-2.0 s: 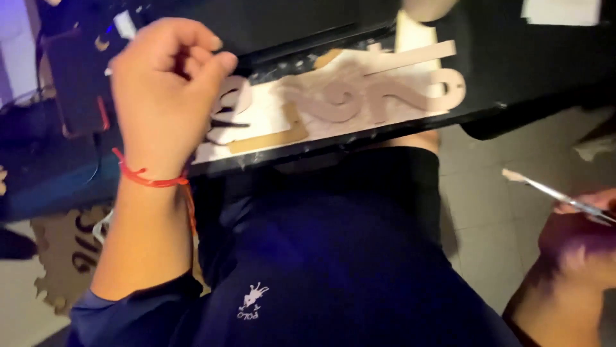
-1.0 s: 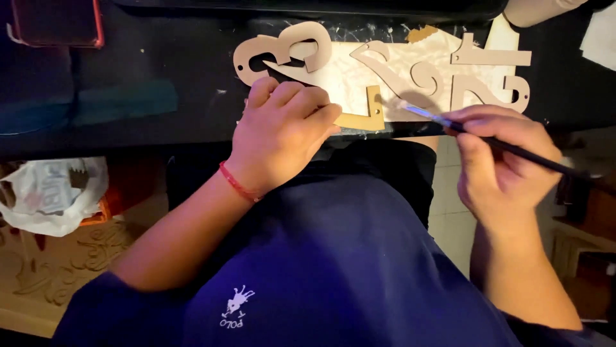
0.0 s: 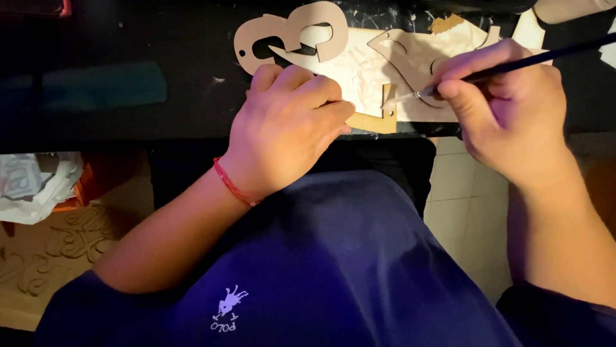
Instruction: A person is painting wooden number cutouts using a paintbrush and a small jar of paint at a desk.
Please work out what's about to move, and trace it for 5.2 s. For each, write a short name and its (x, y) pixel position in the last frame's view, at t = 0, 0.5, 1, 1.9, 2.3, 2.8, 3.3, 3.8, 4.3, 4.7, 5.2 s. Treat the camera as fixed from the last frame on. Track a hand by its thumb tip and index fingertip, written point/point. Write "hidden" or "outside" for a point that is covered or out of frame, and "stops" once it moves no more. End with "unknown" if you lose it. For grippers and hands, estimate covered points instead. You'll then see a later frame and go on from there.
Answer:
black-handled paintbrush: (493, 70) (542, 168) (583, 239) (522, 274) (529, 264) (455, 285) (491, 292) (475, 274) (456, 282) (491, 294) (442, 273)
wooden number 7 cutout: (364, 121) (378, 140) (410, 223) (388, 247) (386, 248) (385, 246) (386, 247) (387, 241) (389, 238) stops
left hand: (344, 121)/(334, 120) (357, 131)/(345, 135) (397, 220)/(375, 214) (378, 245)/(354, 241) (376, 248)/(353, 241) (377, 250)/(354, 240) (378, 248)/(353, 241) (376, 239)/(356, 235) (380, 239)/(360, 232) stops
right hand: (441, 77)/(442, 83) (566, 174)/(565, 168) (557, 232)/(573, 223) (498, 269)/(498, 259) (501, 260)/(503, 250) (450, 294)/(464, 300) (486, 305)/(476, 285) (489, 292)/(474, 259) (453, 300)/(470, 302) (483, 301)/(481, 284) (446, 296)/(459, 300)

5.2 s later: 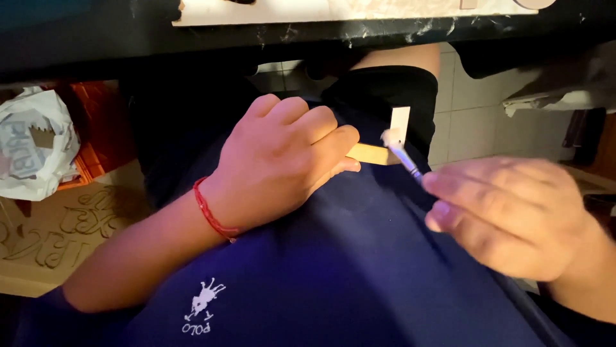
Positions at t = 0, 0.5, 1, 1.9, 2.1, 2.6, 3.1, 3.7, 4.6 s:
black-handled paintbrush: (429, 189) (483, 212) (461, 189) (505, 213) (503, 213) (606, 134) (515, 187) (509, 168) (516, 166)
wooden number 7 cutout: (366, 153) (367, 152) (365, 148) (371, 146) (373, 146) (370, 149) (385, 126) (378, 132) (377, 140)
left hand: (361, 162)/(330, 152) (364, 159)/(330, 150) (363, 157)/(332, 143) (371, 147)/(324, 149) (373, 147)/(330, 147) (363, 153)/(331, 144) (369, 130)/(355, 115) (360, 133)/(346, 119) (365, 142)/(337, 132)
right hand: (434, 215)/(450, 217) (475, 227)/(467, 205) (480, 227)/(475, 204) (462, 201)/(497, 183) (468, 212)/(489, 192) outside (510, 205)/(518, 196) (499, 191)/(501, 162) (505, 194)/(505, 149)

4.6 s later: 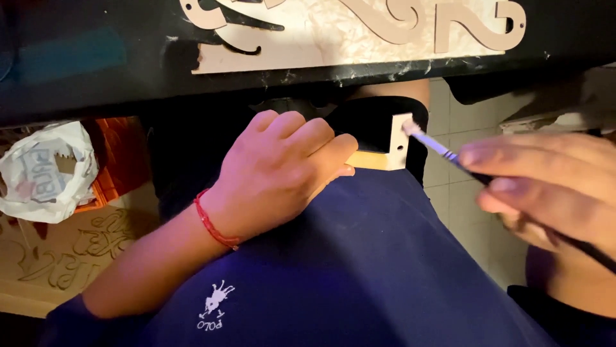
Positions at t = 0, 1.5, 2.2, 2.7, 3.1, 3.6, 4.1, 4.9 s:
black-handled paintbrush: (489, 181) (480, 221) (540, 179) (497, 82) (502, 24) (477, 43) outside outside
wooden number 7 cutout: (367, 160) (364, 151) (352, 130) (365, 50) (429, 63) (420, 96) (390, 55) (291, 45)
left hand: (357, 162)/(332, 154) (355, 160)/(337, 141) (338, 140)/(332, 119) (360, 87)/(364, 83) (397, 73)/(391, 26) (402, 51)/(414, 19) (354, 25)/(341, 9) (243, 27)/outside
right hand: (484, 207)/(477, 167) (471, 250)/(478, 223) (566, 209)/(559, 184) (449, 79)/(437, 60) (434, 53)/(429, 68) (420, 84)/(415, 102) outside outside

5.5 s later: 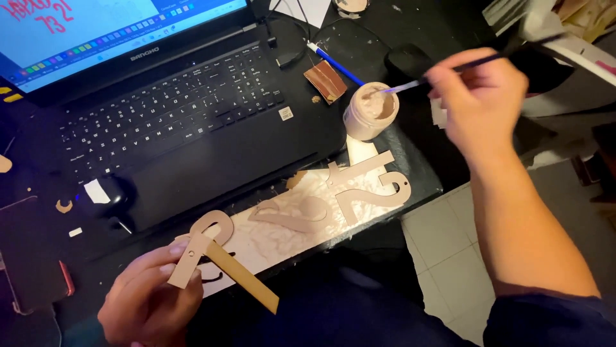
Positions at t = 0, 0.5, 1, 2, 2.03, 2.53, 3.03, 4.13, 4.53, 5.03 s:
black-handled paintbrush: (462, 67) (460, 234) (361, 343) (291, 270) (290, 270) (317, 316) outside outside outside outside
wooden number 7 cutout: (233, 269) (257, 284) (248, 319) (230, 305) (229, 306) (228, 339) outside outside outside outside
left hand: (197, 270)/(169, 266) (237, 275)/(217, 266) (226, 297)/(210, 306) (200, 293)/(186, 303) (200, 292)/(186, 303) (201, 320)/(185, 336) outside outside outside outside
right hand: (435, 68)/(440, 70) (471, 233)/(458, 218) outside/(380, 337) (275, 275)/(289, 259) (276, 275)/(289, 259) (301, 314)/(311, 307) outside outside outside outside

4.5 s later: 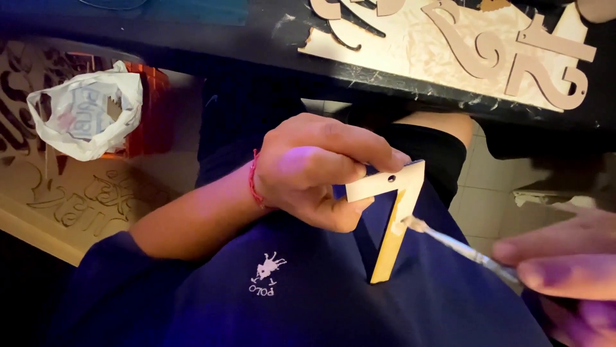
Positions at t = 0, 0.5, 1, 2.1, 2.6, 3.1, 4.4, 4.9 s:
black-handled paintbrush: (529, 287) (533, 291) (539, 279) (549, 274) (512, 235) (522, 211) (512, 93) (516, 88)
wooden number 7 cutout: (399, 216) (399, 216) (401, 214) (411, 186) (438, 116) (443, 104) (424, 13) (426, 8)
left hand: (374, 185)/(360, 178) (377, 183)/(359, 176) (381, 180)/(364, 176) (378, 146)/(357, 132) (419, 79)/(399, 72) (437, 63)/(411, 57) (385, 5)/outside (389, 3)/(383, 5)
right hand: (527, 289)/(515, 254) (562, 299)/(528, 268) (568, 272)/(509, 253) (577, 292)/(547, 253) (513, 262)/(499, 217) (522, 229)/(524, 200) (495, 80)/(493, 79) (496, 70)/(497, 73)

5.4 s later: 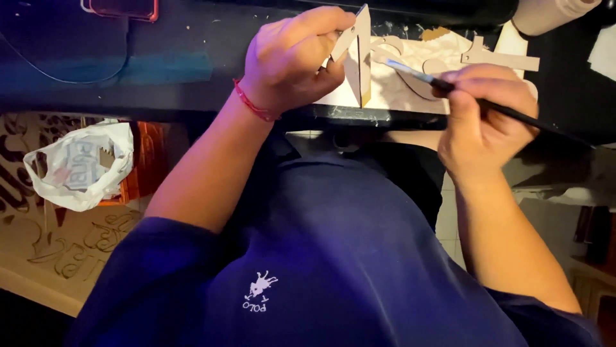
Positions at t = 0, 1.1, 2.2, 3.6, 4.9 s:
black-handled paintbrush: (476, 100) (456, 100) (491, 122) (508, 194) (425, 205)
wooden number 7 cutout: (365, 53) (362, 55) (362, 50) (311, 72) (352, 45)
left hand: (332, 51)/(326, 53) (340, 56)/(324, 56) (338, 43)/(323, 46) (311, 15)/outside outside
right hand: (456, 89)/(459, 88) (432, 85)/(435, 89) (470, 111)/(473, 111) (528, 215)/(546, 198) (428, 217)/(445, 206)

